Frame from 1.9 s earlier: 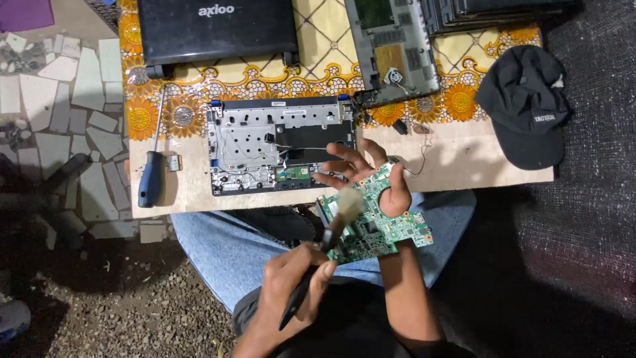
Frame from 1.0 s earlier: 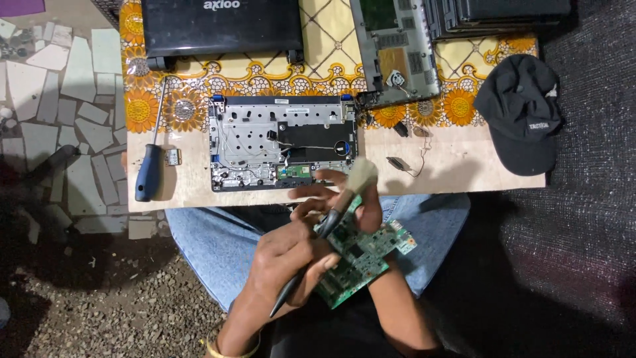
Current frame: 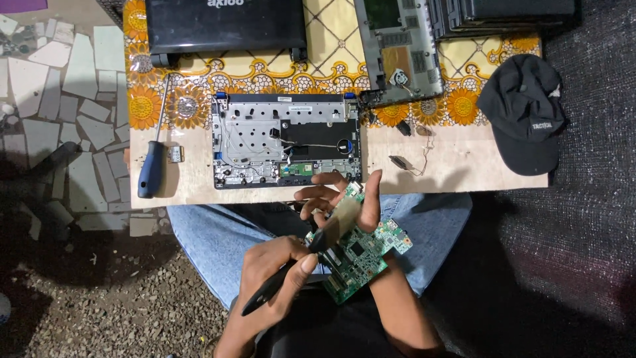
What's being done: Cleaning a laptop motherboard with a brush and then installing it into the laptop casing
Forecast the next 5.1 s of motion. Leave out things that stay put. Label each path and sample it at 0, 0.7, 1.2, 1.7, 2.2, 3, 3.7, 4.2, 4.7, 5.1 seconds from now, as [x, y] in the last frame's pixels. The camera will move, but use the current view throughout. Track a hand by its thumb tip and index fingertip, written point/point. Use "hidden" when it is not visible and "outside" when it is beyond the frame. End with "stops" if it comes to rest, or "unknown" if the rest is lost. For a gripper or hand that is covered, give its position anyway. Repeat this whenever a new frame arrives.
black-handled paintbrush: [313, 247] [326, 265] [364, 272] [361, 262] [362, 264] [331, 261] [302, 259] [319, 250] [323, 248] [242, 209]
green laptop motherboard: [356, 247] [348, 233] [351, 229] [357, 222] [360, 217] [359, 214] [363, 215] [356, 211] [360, 209] [363, 200]
left hand: [314, 257]/[304, 273] [336, 283]/[319, 295] [364, 306]/[348, 313] [360, 291]/[350, 299] [362, 297]/[353, 301] [333, 279]/[321, 289] [307, 270]/[294, 287] [320, 262]/[313, 275] [315, 259]/[311, 271] [247, 228]/[245, 220]
right hand: [383, 171]/[318, 181] [357, 184]/[324, 186] [370, 172]/[330, 181] [384, 160]/[343, 169] [373, 146]/[335, 156] [365, 149]/[331, 162] [376, 148]/[338, 161] [383, 154]/[337, 161] [404, 149]/[352, 150] [435, 142]/[385, 114]

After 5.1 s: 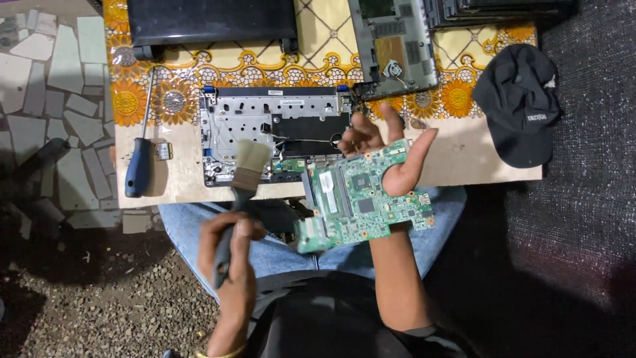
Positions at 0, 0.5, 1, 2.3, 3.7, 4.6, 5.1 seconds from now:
black-handled paintbrush: [238, 207] [231, 178] [198, 162] [262, 179] [254, 212] [275, 209] [254, 212]
green laptop motherboard: [363, 197] [327, 173] [312, 142] [314, 146] [321, 146] [304, 170] [304, 168]
left hand: [244, 225]/[242, 217] [245, 187]/[228, 176] [218, 173]/[198, 171] [268, 202]/[259, 185] [255, 242]/[248, 226] [285, 239]/[278, 216] [255, 243]/[263, 223]
right hand: [437, 136]/[386, 108] [421, 137]/[365, 99] [349, 167]/[339, 148] [365, 159]/[340, 149] [363, 173]/[348, 161] [346, 195]/[329, 174] [347, 184]/[331, 171]

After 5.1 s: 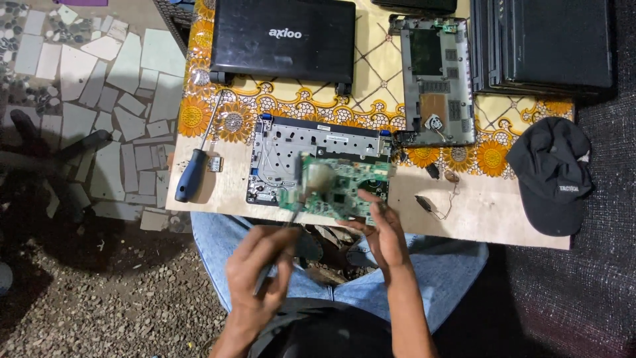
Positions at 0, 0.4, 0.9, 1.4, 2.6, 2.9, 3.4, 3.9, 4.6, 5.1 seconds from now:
black-handled paintbrush: [292, 221] [330, 229] [323, 222] [296, 219] [306, 235] [310, 214] [323, 204] [314, 204] [287, 199] [288, 225]
left hand: [288, 250]/[299, 233] [324, 268]/[339, 248] [317, 262]/[331, 245] [292, 255]/[300, 239] [304, 258]/[304, 256] [306, 252]/[311, 236] [323, 230]/[325, 207] [302, 232]/[308, 213] [286, 227]/[285, 209] [283, 253]/[288, 239]

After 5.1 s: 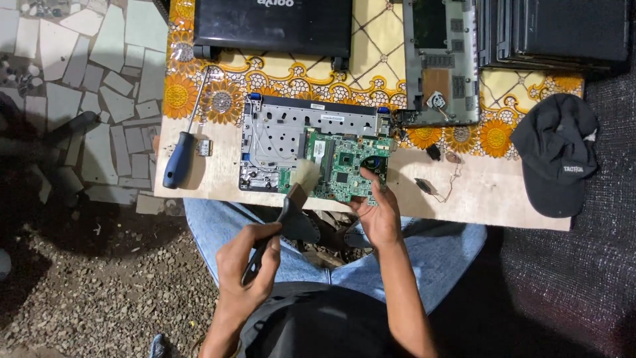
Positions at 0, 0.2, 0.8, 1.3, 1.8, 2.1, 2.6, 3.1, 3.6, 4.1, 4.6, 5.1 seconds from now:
black-handled paintbrush: [282, 217] [312, 218] [296, 204] [290, 189] [299, 181] [310, 167] [314, 187] [311, 214] [298, 222] [278, 214] [307, 217] [305, 213]
green laptop motherboard: [338, 167] [335, 166] [339, 167] [338, 166] [343, 160] [340, 162] [340, 159] [346, 157] stops
left hand: [278, 245]/[282, 231] [305, 243]/[311, 227] [286, 228]/[291, 217] [290, 217]/[288, 205] [299, 208]/[301, 196] [313, 203]/[316, 188] [315, 226]/[317, 213] [310, 243]/[313, 236] [299, 248]/[302, 244] [279, 234]/[280, 231] [311, 249]/[312, 246] [316, 243]/[315, 236]
right hand: [376, 187]/[364, 171] [374, 185]/[358, 172] [374, 187]/[359, 170] [375, 187]/[362, 172] [373, 185]/[362, 169] [371, 184]/[359, 171] [374, 184]/[364, 166] [381, 183]/[369, 165] stops

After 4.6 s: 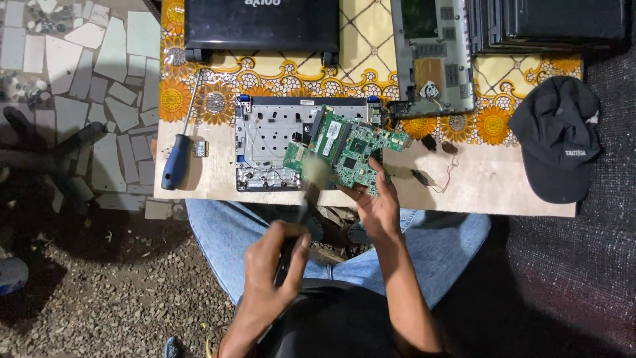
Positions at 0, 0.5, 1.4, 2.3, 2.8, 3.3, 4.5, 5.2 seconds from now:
black-handled paintbrush: [301, 214] [300, 210] [338, 216] [332, 175] [331, 173] [364, 184] [338, 219] [317, 212]
left hand: [307, 246]/[307, 243] [312, 240]/[310, 233] [340, 239]/[335, 235] [336, 200]/[337, 205] [337, 203]/[340, 195] [365, 211]/[369, 207] [345, 246]/[340, 242] [320, 257]/[322, 250]
right hand: [383, 177]/[371, 159] [381, 180]/[369, 160] [378, 179]/[367, 161] [371, 174]/[361, 156] [374, 174]/[363, 155] [375, 170]/[365, 154] [390, 175]/[365, 157] [400, 172]/[372, 160]

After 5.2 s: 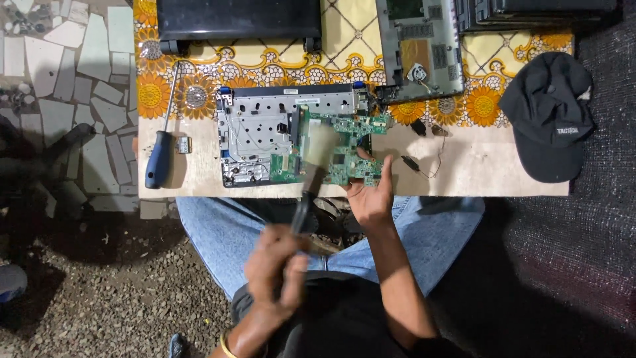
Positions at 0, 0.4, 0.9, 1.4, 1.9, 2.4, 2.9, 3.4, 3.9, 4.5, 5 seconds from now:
black-handled paintbrush: [301, 209] [241, 174] [234, 182] [237, 163] [286, 195] [262, 190] [276, 194] [251, 174] [261, 194] [261, 197] [270, 190]
green laptop motherboard: [333, 148] [333, 165] [295, 201] [304, 181] [323, 152] [332, 147] [333, 146] [330, 140] [329, 144] stops
left hand: [306, 255]/[309, 247] [295, 212]/[273, 192] [261, 195]/[240, 191] [222, 171]/[227, 175] [278, 217]/[286, 207] [265, 216]/[260, 195] [269, 215]/[270, 199] [258, 206]/[245, 183] [258, 220]/[255, 202] [256, 221]/[254, 204] [275, 211]/[272, 200]
right hand: [390, 161]/[360, 150] [410, 160]/[366, 152] [423, 163]/[378, 157] [349, 199]/[346, 184] [358, 177]/[352, 169] [361, 179]/[371, 197] [363, 176]/[362, 183] [362, 171]/[360, 160] [362, 173]/[360, 169] [361, 173]/[359, 164] [361, 174]/[357, 161]

